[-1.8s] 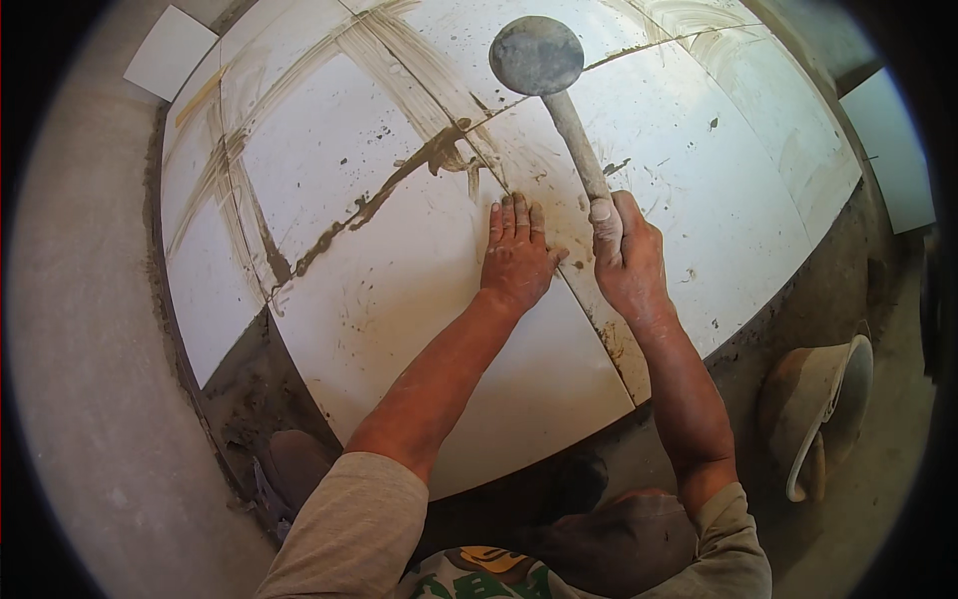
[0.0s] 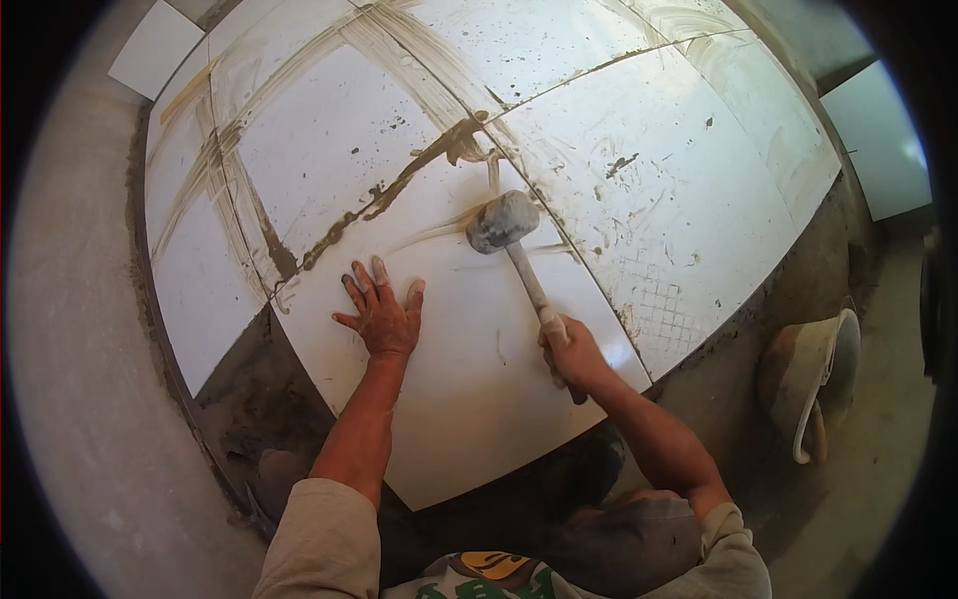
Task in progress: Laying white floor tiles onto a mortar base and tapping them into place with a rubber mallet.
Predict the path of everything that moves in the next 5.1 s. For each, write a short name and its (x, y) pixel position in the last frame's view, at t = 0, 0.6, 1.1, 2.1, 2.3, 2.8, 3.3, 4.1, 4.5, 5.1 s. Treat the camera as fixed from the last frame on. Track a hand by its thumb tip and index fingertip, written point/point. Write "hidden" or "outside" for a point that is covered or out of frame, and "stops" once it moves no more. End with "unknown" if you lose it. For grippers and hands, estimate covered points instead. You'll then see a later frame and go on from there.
rubber mallet with wooden handle: (515, 250) (491, 267) (455, 277) (504, 292) (505, 293) (495, 298) (486, 300) (497, 295) (623, 223) (623, 197)
left hand: (419, 287)/(374, 261) (415, 289)/(371, 262) (412, 296)/(370, 264) (414, 282)/(373, 260) (412, 283)/(370, 260) (415, 284)/(375, 256) (411, 282)/(374, 255) (434, 236)/(416, 203) (561, 241)/(539, 190) (575, 243)/(537, 189)
right hand: (556, 311)/(551, 335) (525, 338)/(544, 339) (503, 346)/(526, 341) (544, 364)/(561, 359) (549, 362)/(563, 352) (537, 373)/(551, 365) (538, 387)/(557, 371) (559, 378)/(567, 365) (624, 317)/(622, 335) (627, 300)/(626, 314)

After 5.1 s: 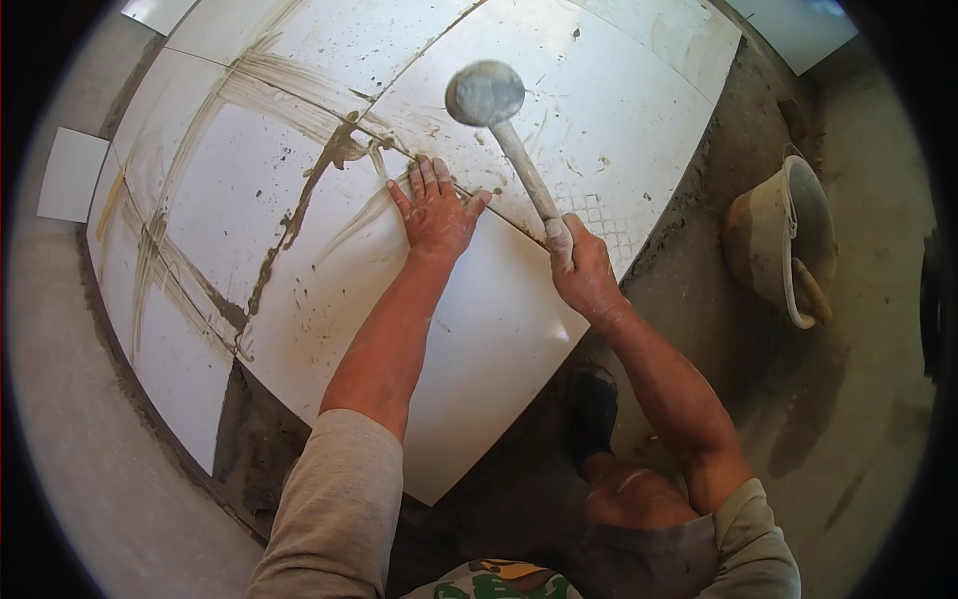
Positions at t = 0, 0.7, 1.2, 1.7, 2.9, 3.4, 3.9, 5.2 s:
rubber mallet with wooden handle: (503, 132) (505, 163) (481, 131) (513, 154) (558, 130) (594, 5) (591, 22) (577, 76)
left hand: (484, 195)/(432, 160) (486, 194)/(435, 160) (489, 193)/(437, 160) (487, 195)/(436, 160) (494, 182)/(444, 144) (549, 164)/(491, 102) unknown
right hand: (544, 225)/(553, 240) (552, 240)/(565, 256) (530, 196)/(544, 210) (557, 231)/(570, 244) (592, 213)/(595, 232) (608, 90)/(606, 114) (600, 95)/(593, 121) (602, 161)/(599, 185)

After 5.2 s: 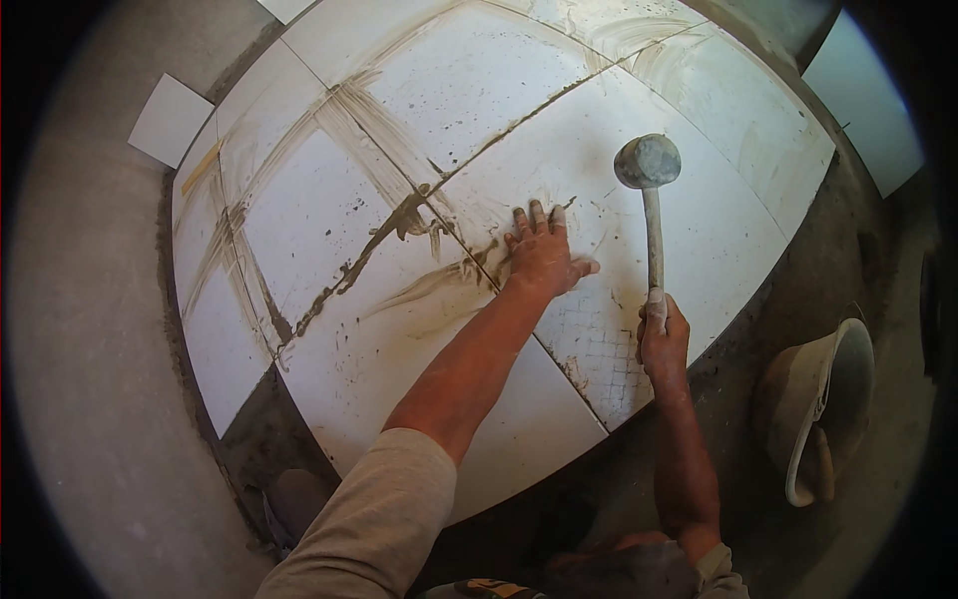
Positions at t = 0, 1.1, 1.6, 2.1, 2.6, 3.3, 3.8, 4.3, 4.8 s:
rubber mallet with wooden handle: (651, 195) (606, 219) (607, 219) (608, 219) (609, 219) (605, 218) (558, 239) (450, 299) (420, 286)
left hand: (592, 266)/(549, 206) (481, 214)/(434, 191) (455, 222)/(412, 199) (453, 234)/(418, 211) (452, 228)/(425, 206) (436, 246)/(399, 229) (447, 347)/(395, 280) (430, 355)/(374, 296) (428, 357)/(370, 300)
right hand: (652, 295)/(645, 316) (625, 302)/(629, 323) (625, 301)/(629, 320) (625, 301)/(630, 320) (625, 300)/(631, 320) (623, 299)/(627, 319) (585, 334)/(596, 348) (495, 369)/(515, 376) (472, 372)/(493, 380)

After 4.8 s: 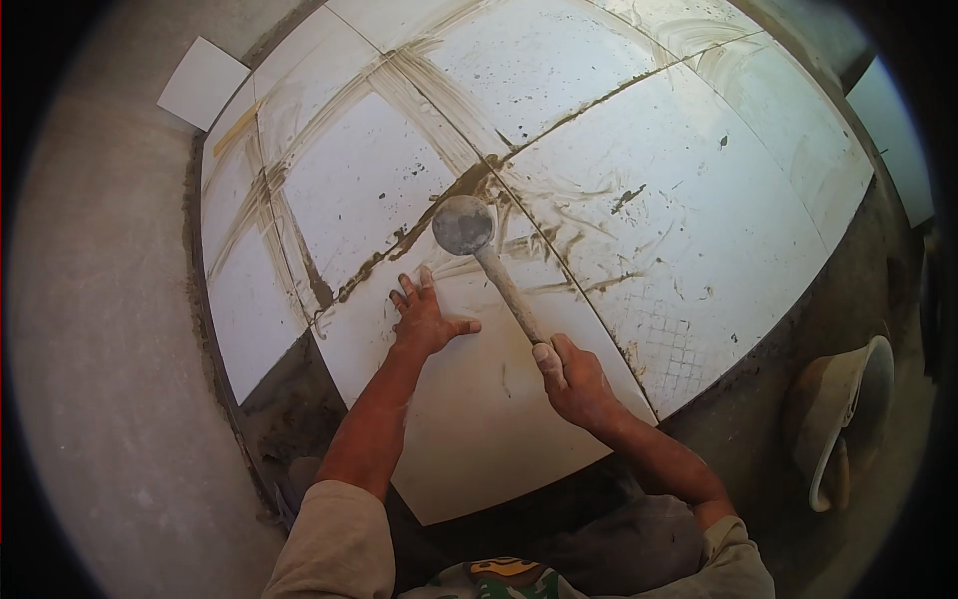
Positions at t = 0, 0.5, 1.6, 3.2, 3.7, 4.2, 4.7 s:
rubber mallet with wooden handle: (486, 258) (474, 287) (575, 236) (626, 183) (642, 173) (659, 199) (674, 217)
left hand: (478, 332)/(419, 269) (478, 331)/(422, 281) (529, 307)/(490, 242) (573, 284)/(542, 221) (571, 282)/(540, 220) (578, 285)/(547, 220) (582, 289)/(549, 224)
right hand: (536, 350)/(552, 360) (525, 363)/(542, 372) (606, 327)/(614, 342) (650, 263)/(650, 288) (663, 269)/(661, 291) (677, 298)/(674, 318) (684, 323)/(679, 344)

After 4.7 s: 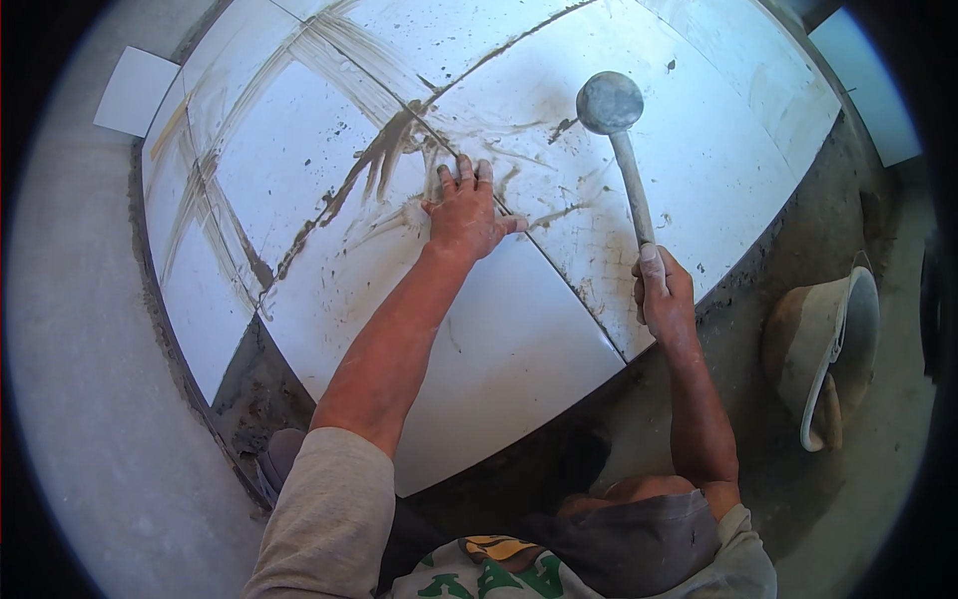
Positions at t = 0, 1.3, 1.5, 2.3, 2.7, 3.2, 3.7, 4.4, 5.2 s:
rubber mallet with wooden handle: (620, 139) (610, 73) (670, 146) (627, 113) (611, 156) (498, 204) (420, 286) (421, 314) (467, 274)
left hand: (527, 227)/(484, 162) (510, 227)/(475, 167) (505, 225)/(471, 166) (519, 226)/(478, 166) (522, 225)/(482, 166) (402, 293)/(339, 259) (405, 304)/(343, 267) (400, 308)/(344, 268) unknown
right hand: (644, 252)/(641, 276) (673, 158)/(690, 166) (707, 186)/(718, 190) (681, 191)/(698, 206) (650, 235)/(665, 247) (557, 272)/(580, 278) (476, 339)/(500, 336) (476, 365)/(498, 356) (509, 347)/(530, 359)

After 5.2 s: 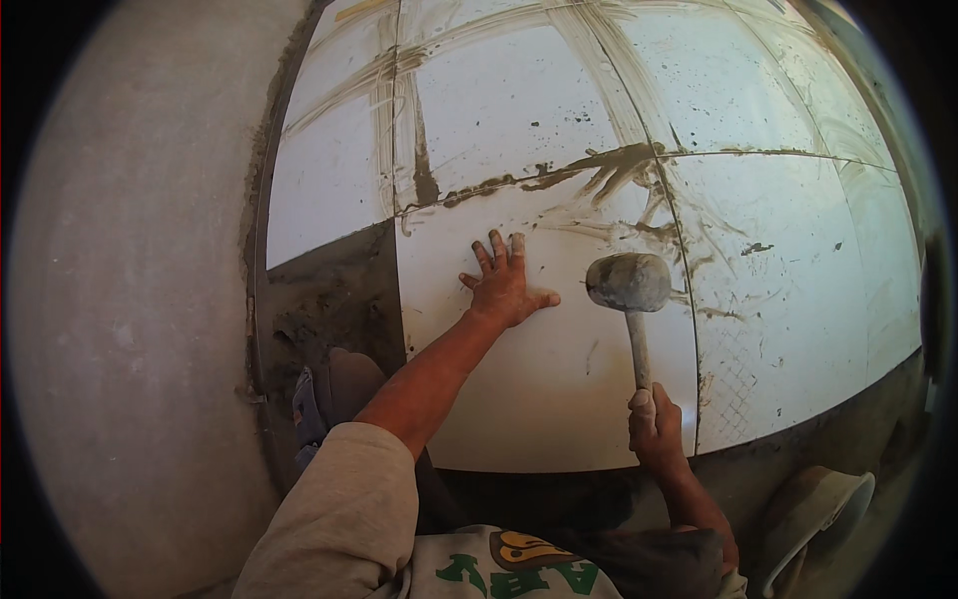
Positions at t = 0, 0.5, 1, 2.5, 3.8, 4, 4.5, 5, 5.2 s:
rubber mallet with wooden handle: (635, 316) (650, 329) (648, 325) (638, 392) (661, 367) (719, 330) (748, 270) (740, 233) (750, 255)
right hand: (637, 395)/(637, 412) (647, 403)/(650, 416) (644, 400)/(658, 413) (629, 464)/(636, 472) (644, 441)/(649, 452) (694, 408)/(691, 423) (730, 344)/(723, 365) (723, 315)/(724, 335) (731, 332)/(728, 353)

